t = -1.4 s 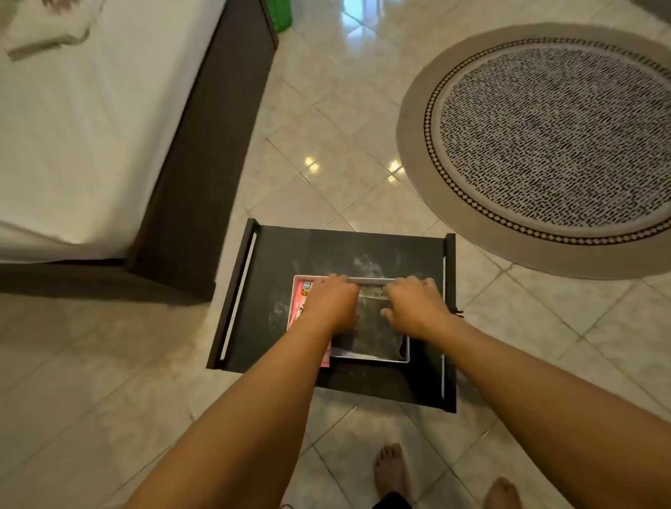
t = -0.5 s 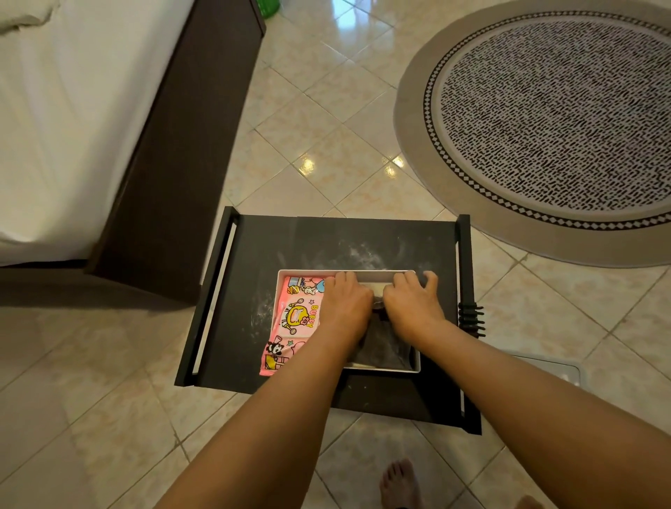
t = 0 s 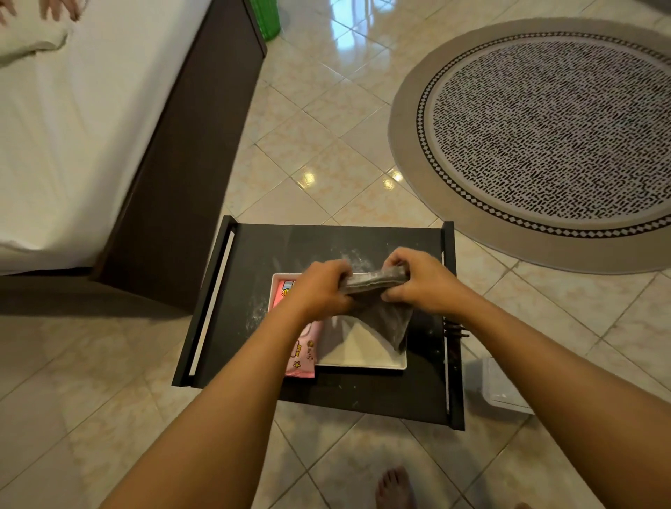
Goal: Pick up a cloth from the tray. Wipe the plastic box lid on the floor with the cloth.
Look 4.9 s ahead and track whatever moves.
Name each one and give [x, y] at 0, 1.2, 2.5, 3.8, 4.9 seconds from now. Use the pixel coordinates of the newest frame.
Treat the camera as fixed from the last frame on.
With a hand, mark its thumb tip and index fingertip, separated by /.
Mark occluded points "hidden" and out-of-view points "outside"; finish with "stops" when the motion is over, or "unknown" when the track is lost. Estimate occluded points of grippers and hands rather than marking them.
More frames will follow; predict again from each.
folded gray cloth: [375, 304] [604, 357] [543, 396] [521, 388] [519, 383]
gray lidded plastic box: [505, 387] [505, 387] [535, 392] [531, 387] [525, 380]
left hand: [353, 300]/[351, 287] [577, 320]/[576, 305] [549, 397]/[545, 366] [553, 399]/[554, 368] [554, 395]/[549, 362]
right hand: [383, 296]/[382, 274] [660, 356]/[662, 334] [566, 383]/[562, 360] [564, 400]/[563, 365] [559, 396]/[563, 363]

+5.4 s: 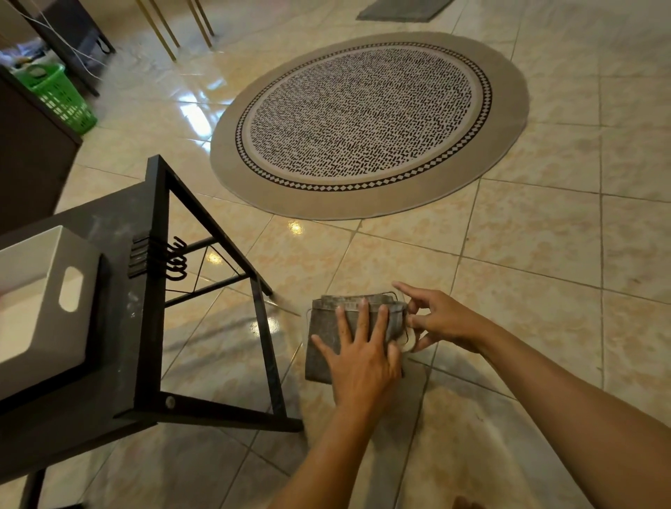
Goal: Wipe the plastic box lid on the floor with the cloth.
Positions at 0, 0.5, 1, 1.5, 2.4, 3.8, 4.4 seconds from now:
folded gray cloth: [353, 338] [357, 326] [335, 326] [345, 340] [350, 339] [346, 327] [346, 323]
left hand: [394, 340]/[382, 301] [398, 325]/[385, 287] [371, 322]/[355, 287] [388, 339]/[370, 301] [393, 337]/[375, 298] [376, 314]/[359, 285] [383, 311]/[362, 278]

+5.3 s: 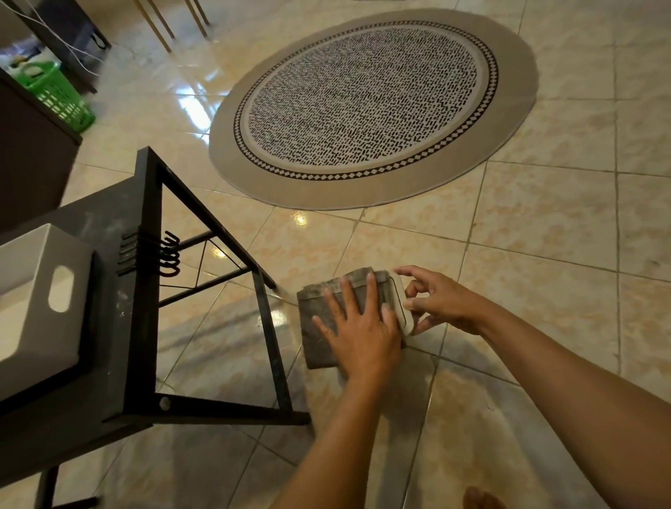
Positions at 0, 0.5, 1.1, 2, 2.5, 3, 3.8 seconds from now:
folded gray cloth: [344, 318] [355, 318] [326, 313] [348, 312] [343, 312] [373, 305] [376, 309]
gray lidded plastic box: [366, 311] [357, 316] [363, 311] [370, 311] [372, 314] [393, 306] [393, 322]
left hand: [384, 302]/[364, 269] [396, 303]/[381, 270] [362, 295]/[344, 265] [388, 304]/[376, 269] [381, 308]/[369, 272] [407, 306]/[399, 269] [394, 307]/[365, 272]
right hand: [404, 304]/[391, 270] [403, 305]/[390, 271] [402, 304]/[391, 268] [412, 307]/[405, 277] [410, 282]/[391, 269] [437, 326]/[427, 292] [413, 289]/[404, 261]

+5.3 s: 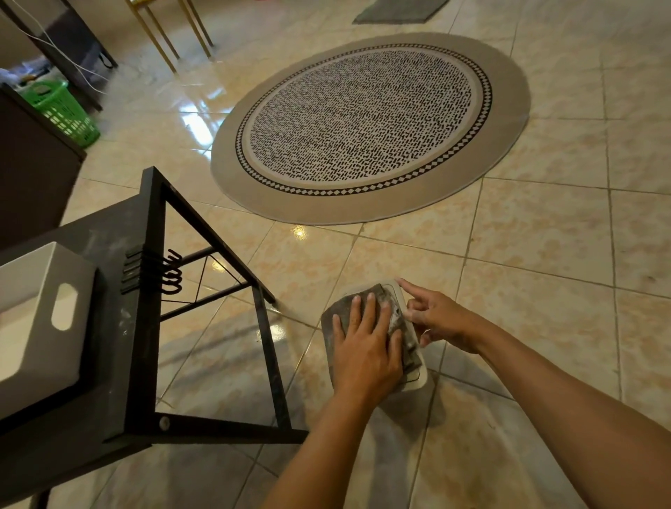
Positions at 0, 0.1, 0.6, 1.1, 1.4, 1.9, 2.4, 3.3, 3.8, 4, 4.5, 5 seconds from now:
folded gray cloth: [368, 336] [370, 332] [360, 332] [367, 349] [360, 343] [378, 379] [369, 379] [363, 349] [365, 347] [350, 324] [350, 336] [357, 329]
left hand: [400, 330]/[386, 295] [406, 324]/[386, 286] [382, 315]/[366, 284] [392, 336]/[375, 302] [384, 328]/[367, 295] [417, 370]/[398, 328] [402, 373]/[385, 333] [384, 338]/[362, 303] [394, 335]/[381, 298] [370, 305]/[355, 275] [364, 322]/[345, 292] [385, 312]/[366, 282]
right hand: [402, 314]/[395, 276] [402, 313]/[392, 275] [397, 307]/[389, 276] [396, 308]/[388, 279] [396, 308]/[388, 279] [397, 307]/[387, 278] [396, 308]/[389, 279] [393, 309]/[384, 281] [397, 308]/[382, 284] [392, 308]/[381, 282] stops

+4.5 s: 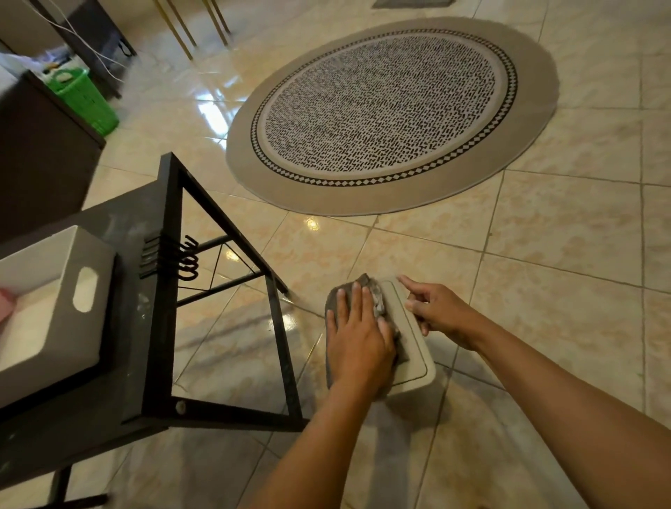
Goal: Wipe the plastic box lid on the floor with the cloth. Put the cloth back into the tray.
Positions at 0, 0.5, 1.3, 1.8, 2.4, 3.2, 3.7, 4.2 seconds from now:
folded gray cloth: [364, 329] [371, 322] [366, 312] [387, 343] [384, 341] [135, 228] outside [25, 304]
gray lidded plastic box: [390, 337] [388, 328] [389, 326] [393, 323] [389, 332] stops
left hand: [378, 314]/[360, 284] [400, 305]/[381, 274] [392, 296]/[376, 266] [377, 308]/[343, 283] [348, 319]/[349, 320] [45, 217]/[53, 214] outside outside
right hand: [406, 302]/[399, 274] [407, 298]/[396, 272] [407, 292]/[397, 270] [415, 282]/[409, 265] [407, 324]/[428, 322] [162, 176]/[182, 169] [1, 261]/outside [22, 271]/[34, 223]

